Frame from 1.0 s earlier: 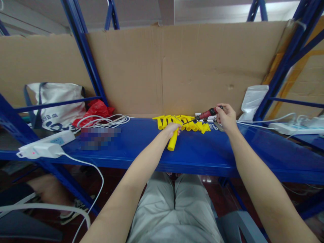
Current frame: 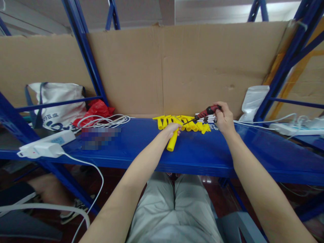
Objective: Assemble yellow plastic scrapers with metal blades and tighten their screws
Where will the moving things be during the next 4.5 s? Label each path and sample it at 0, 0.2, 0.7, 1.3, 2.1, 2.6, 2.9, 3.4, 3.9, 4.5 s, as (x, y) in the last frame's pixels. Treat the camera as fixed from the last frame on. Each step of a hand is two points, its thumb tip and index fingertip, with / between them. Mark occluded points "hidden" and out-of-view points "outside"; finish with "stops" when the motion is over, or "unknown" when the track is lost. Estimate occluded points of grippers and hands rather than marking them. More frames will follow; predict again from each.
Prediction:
right hand: (215, 108)/(212, 105) (216, 107)/(212, 106) (216, 106)/(215, 103) (217, 104)/(220, 107) (218, 103)/(220, 109) (220, 103)/(218, 107) (219, 103)/(221, 109) (220, 103)/(217, 109) (219, 102)/(220, 108) (218, 104)/(221, 108)

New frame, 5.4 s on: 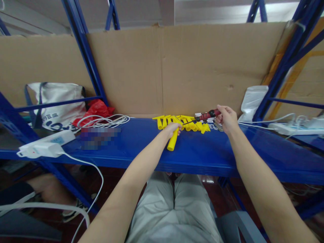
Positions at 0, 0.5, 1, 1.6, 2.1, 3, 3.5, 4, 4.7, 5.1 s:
red and black screwdriver: (206, 117) (205, 113) (206, 116) (208, 119) (194, 129) (191, 134) stops
yellow plastic scraper: (175, 136) (174, 136) (175, 135) (175, 134) (176, 130) (185, 126) (185, 126) (186, 126) (190, 124) (190, 124)
left hand: (181, 128)/(180, 125) (181, 128)/(181, 125) (181, 128)/(181, 125) (180, 125)/(179, 123) (181, 124)/(178, 113) (183, 130)/(190, 123) (184, 130)/(191, 123) (184, 131)/(193, 125) (186, 130)/(195, 124) (186, 129)/(195, 123)
right hand: (216, 103)/(220, 110) (217, 104)/(219, 108) (215, 104)/(220, 109) (217, 104)/(221, 110) (200, 126)/(203, 128) (216, 131)/(212, 127) (213, 130)/(211, 129) (211, 128)/(209, 128) (197, 126)/(197, 127) (196, 124)/(197, 125)

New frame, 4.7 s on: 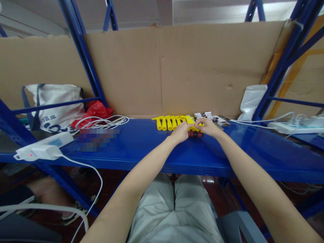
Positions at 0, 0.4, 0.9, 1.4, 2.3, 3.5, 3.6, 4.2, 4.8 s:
yellow plastic scraper: (189, 124) (190, 124) (190, 123) (180, 130) (182, 130) (184, 134) (184, 135) (184, 135) (182, 131)
left hand: (185, 130)/(195, 124) (185, 129)/(195, 123) (185, 130)/(196, 122) (185, 126)/(185, 111) (189, 125)/(185, 114) (192, 132)/(191, 118) (192, 133)/(192, 119) (193, 135)/(194, 120) (187, 126)/(184, 113)
right hand: (197, 126)/(196, 127) (195, 124)/(196, 125) (198, 122)/(196, 125) (219, 126)/(216, 126) (214, 129)/(213, 129) (200, 119)/(199, 120) (197, 120)/(196, 121) (196, 122)/(196, 122) (195, 134)/(199, 135)

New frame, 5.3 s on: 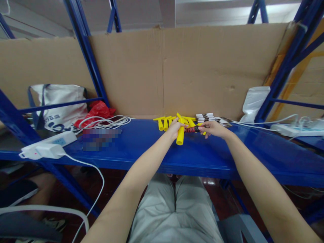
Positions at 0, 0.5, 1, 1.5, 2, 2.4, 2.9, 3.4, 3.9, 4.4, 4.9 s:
red and black screwdriver: (191, 130) (208, 121) (209, 116) (206, 115) (206, 115) (206, 115) (207, 115) (206, 115) (206, 116) (207, 112) (208, 113)
right hand: (196, 129)/(199, 130) (219, 105)/(221, 114) (224, 104)/(225, 112) (221, 105)/(221, 113) (221, 105)/(221, 113) (221, 105)/(221, 113) (221, 106)/(221, 111) (220, 108)/(218, 112) (216, 113)/(216, 112) (221, 105)/(219, 110) (221, 105)/(221, 109)

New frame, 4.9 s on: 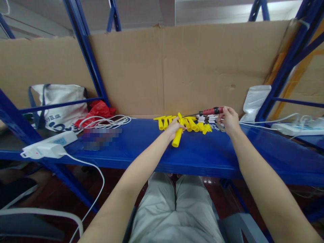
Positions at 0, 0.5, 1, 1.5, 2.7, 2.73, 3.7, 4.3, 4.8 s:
right hand: (221, 104)/(222, 108) (218, 106)/(220, 110) (217, 105)/(218, 112) (216, 109)/(218, 111) (219, 104)/(224, 112) stops

